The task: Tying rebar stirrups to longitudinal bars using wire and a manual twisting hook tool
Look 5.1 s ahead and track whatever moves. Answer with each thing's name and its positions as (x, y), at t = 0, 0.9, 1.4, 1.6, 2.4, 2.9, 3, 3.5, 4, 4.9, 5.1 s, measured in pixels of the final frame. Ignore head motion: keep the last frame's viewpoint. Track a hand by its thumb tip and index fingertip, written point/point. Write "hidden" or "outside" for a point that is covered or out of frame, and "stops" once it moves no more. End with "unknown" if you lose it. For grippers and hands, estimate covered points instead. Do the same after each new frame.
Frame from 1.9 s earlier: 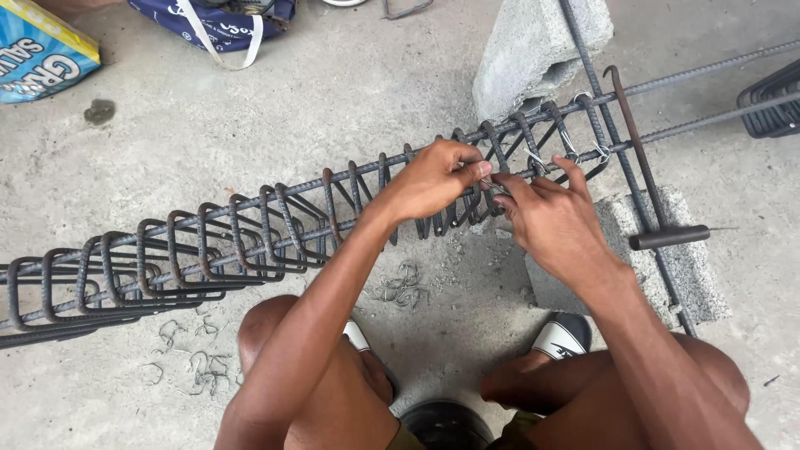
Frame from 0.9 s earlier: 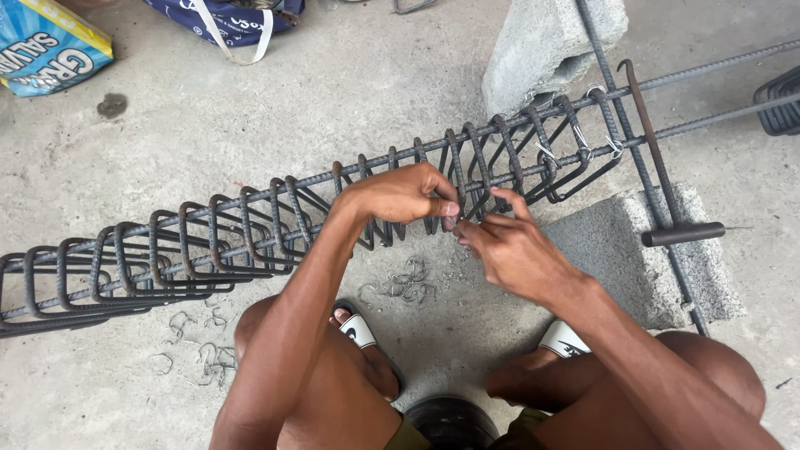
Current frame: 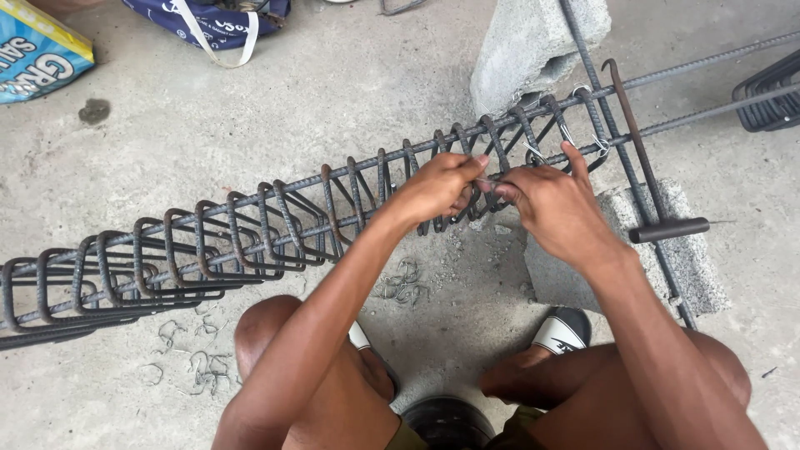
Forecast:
T-handled steel twisting hook: (640, 154) (640, 154) (640, 154) (640, 154) (638, 141) (561, 177) (562, 170) (563, 170) (528, 180) (499, 193) (499, 189)
piece of tie wire: (490, 183) (533, 285) (520, 227) (509, 196) (420, 82) (436, 71) (439, 73) stops
left hand: (478, 161)/(486, 191) (522, 285)/(498, 304) (507, 228)/(502, 241) (491, 180)/(492, 192) (382, 86)/(393, 99) (393, 69)/(406, 85) (397, 73)/(411, 89) (397, 74)/(411, 88) (400, 74)/(411, 89) stops
right hand: (505, 189)/(504, 196) (551, 288)/(555, 296) (540, 228)/(532, 233) (531, 210)/(524, 211) (638, 157)/(645, 154) (563, 219)/(566, 215) (563, 208)/(566, 209) (570, 205)/(569, 206) (540, 211)/(539, 208) (506, 220)/(504, 227) (504, 220)/(502, 224)

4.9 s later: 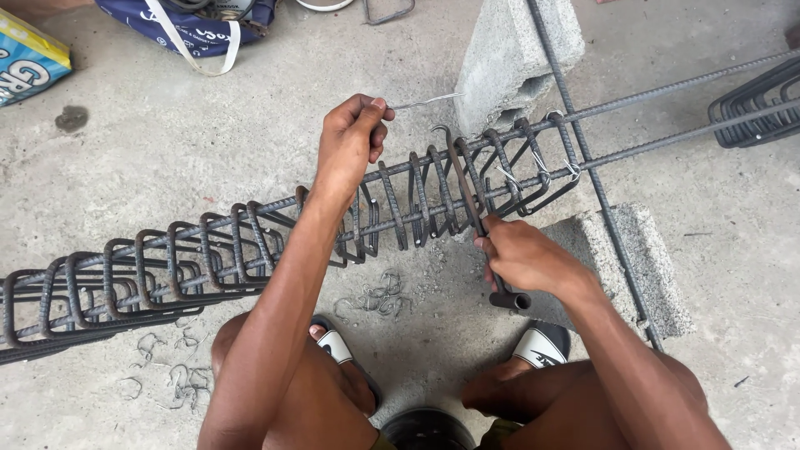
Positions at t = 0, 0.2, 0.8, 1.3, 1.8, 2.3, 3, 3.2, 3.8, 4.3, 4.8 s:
T-handled steel twisting hook: (476, 220) (477, 216) (570, 178) (619, 185) (618, 183) (625, 187) stops
piece of tie wire: (418, 104) (419, 104) (433, 117) (442, 128) (453, 140) (472, 166) (481, 165) (485, 164) (482, 186) (499, 193) (502, 206)
left hand: (378, 103)/(392, 118) (379, 102)/(393, 117) (395, 111)/(405, 130) (402, 120)/(413, 137) (414, 125)/(424, 148) (446, 150)/(449, 172) (472, 136)/(477, 130) (481, 133)/(485, 131) (475, 148)/(497, 146) (493, 182)/(495, 205) (488, 197)/(471, 220)
right hand: (486, 244)/(485, 249) (484, 244)/(482, 246) (582, 218)/(562, 201) (630, 208)/(632, 205) (628, 196)/(631, 193) (491, 190)/(487, 166) (495, 185)/(473, 185) (494, 182)/(474, 181) (504, 202)/(481, 220) (507, 183)/(494, 228) (505, 208)/(503, 251)

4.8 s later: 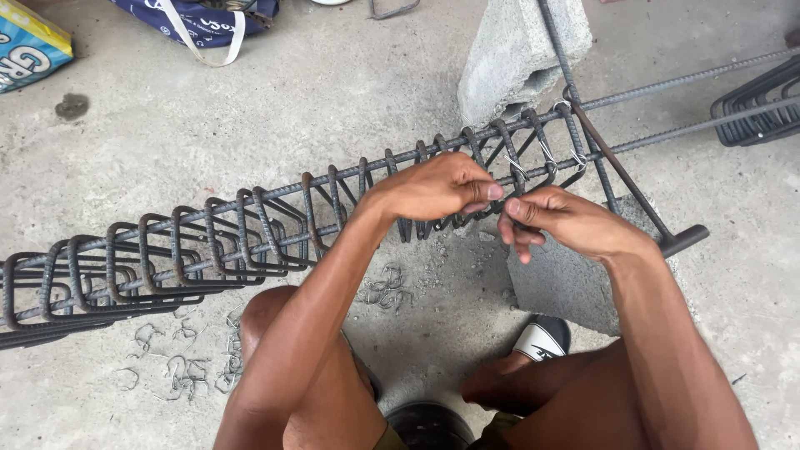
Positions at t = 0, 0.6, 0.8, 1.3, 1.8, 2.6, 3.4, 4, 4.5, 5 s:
piece of tie wire: (504, 200) (508, 188) (540, 222) (508, 207) (495, 200) (498, 199) (500, 196) (495, 192) stops
left hand: (490, 190)/(472, 213) (474, 133)/(460, 171) (483, 152)/(446, 190) (470, 176)/(463, 174) (468, 183)/(463, 179) (472, 171)/(463, 169) (467, 174)/(486, 166) (482, 179)/(483, 172) (476, 178)/(477, 172) (482, 183)/(479, 182)
right hand: (507, 202)/(504, 245) (522, 193)/(517, 205) (568, 235)/(561, 255) (528, 236)/(526, 242) (515, 222)/(508, 227) (525, 221)/(516, 234) (513, 207)/(516, 219) (518, 197)/(512, 219) (517, 206)/(513, 212) (514, 199)/(515, 209)

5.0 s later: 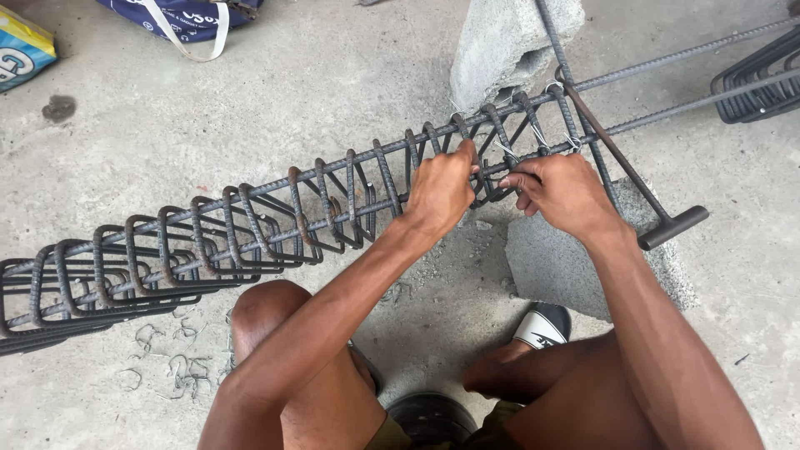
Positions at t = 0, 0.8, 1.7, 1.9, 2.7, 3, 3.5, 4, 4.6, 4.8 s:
T-handled steel twisting hook: (621, 161) (621, 161) (640, 145) (684, 160) (591, 240) (587, 228) (587, 226) (587, 233) (579, 249) (584, 244)
piece of tie wire: (489, 176) (506, 178) hidden hidden (487, 176) (484, 177) (484, 175) (483, 173) (487, 172) (490, 167)
left hand: (475, 169)/(472, 168) (498, 176)/(482, 179) (478, 164)/(483, 152) (479, 160)/(481, 150) (491, 159)/(488, 149) (492, 161)/(489, 144) (494, 159)/(490, 141) (491, 159)/(489, 147) (487, 153)/(488, 154) (488, 148)/(488, 146)
right hand: (507, 184)/(508, 194) (525, 173)/(528, 180) (651, 157)/(652, 159) (710, 189)/(711, 193) (646, 261)/(648, 266) (640, 254)/(644, 251) (640, 258)/(629, 220) (653, 273)/(623, 223) (644, 291)/(568, 226) (638, 284)/(581, 225)

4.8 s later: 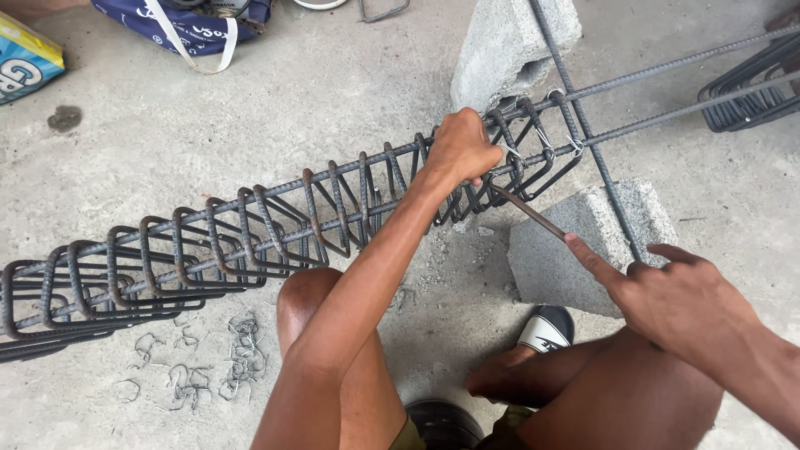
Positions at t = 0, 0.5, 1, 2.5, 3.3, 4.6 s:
T-handled steel twisting hook: (582, 250) (591, 248) (600, 251) (551, 175) (546, 188) (570, 264)
left hand: (486, 157)/(486, 155) (484, 156)/(482, 155) (481, 165)/(486, 159) (490, 186)/(475, 175) (499, 167)/(482, 171) (501, 162)/(487, 169)
right hand: (636, 289)/(579, 232) (613, 275)/(577, 237) (616, 267)/(584, 232) (545, 204)/(547, 153) (546, 215)/(542, 175) (585, 294)/(574, 247)

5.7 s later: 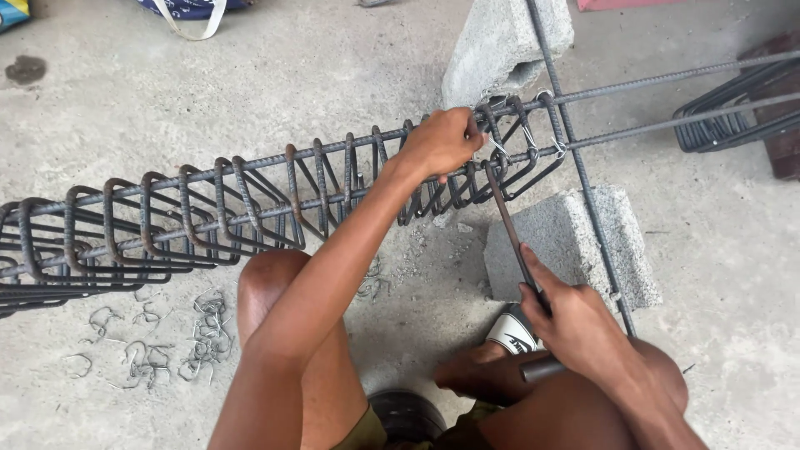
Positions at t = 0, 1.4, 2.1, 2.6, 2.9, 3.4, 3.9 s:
T-handled steel twisting hook: (524, 264) (473, 186) (468, 194) (495, 172) (502, 181) (493, 191) (493, 189)
left hand: (483, 143)/(470, 146) (429, 103)/(424, 107) (422, 110)/(423, 108) (424, 109)/(423, 108) (447, 127)/(438, 109) (471, 195)/(448, 111) (467, 188)/(448, 111)
right hand: (529, 300)/(529, 251) (475, 220)/(470, 188) (468, 218)/(463, 188) (490, 200)/(490, 165) (500, 202)/(495, 173) (492, 211)/(486, 185) (493, 213)/(492, 185)

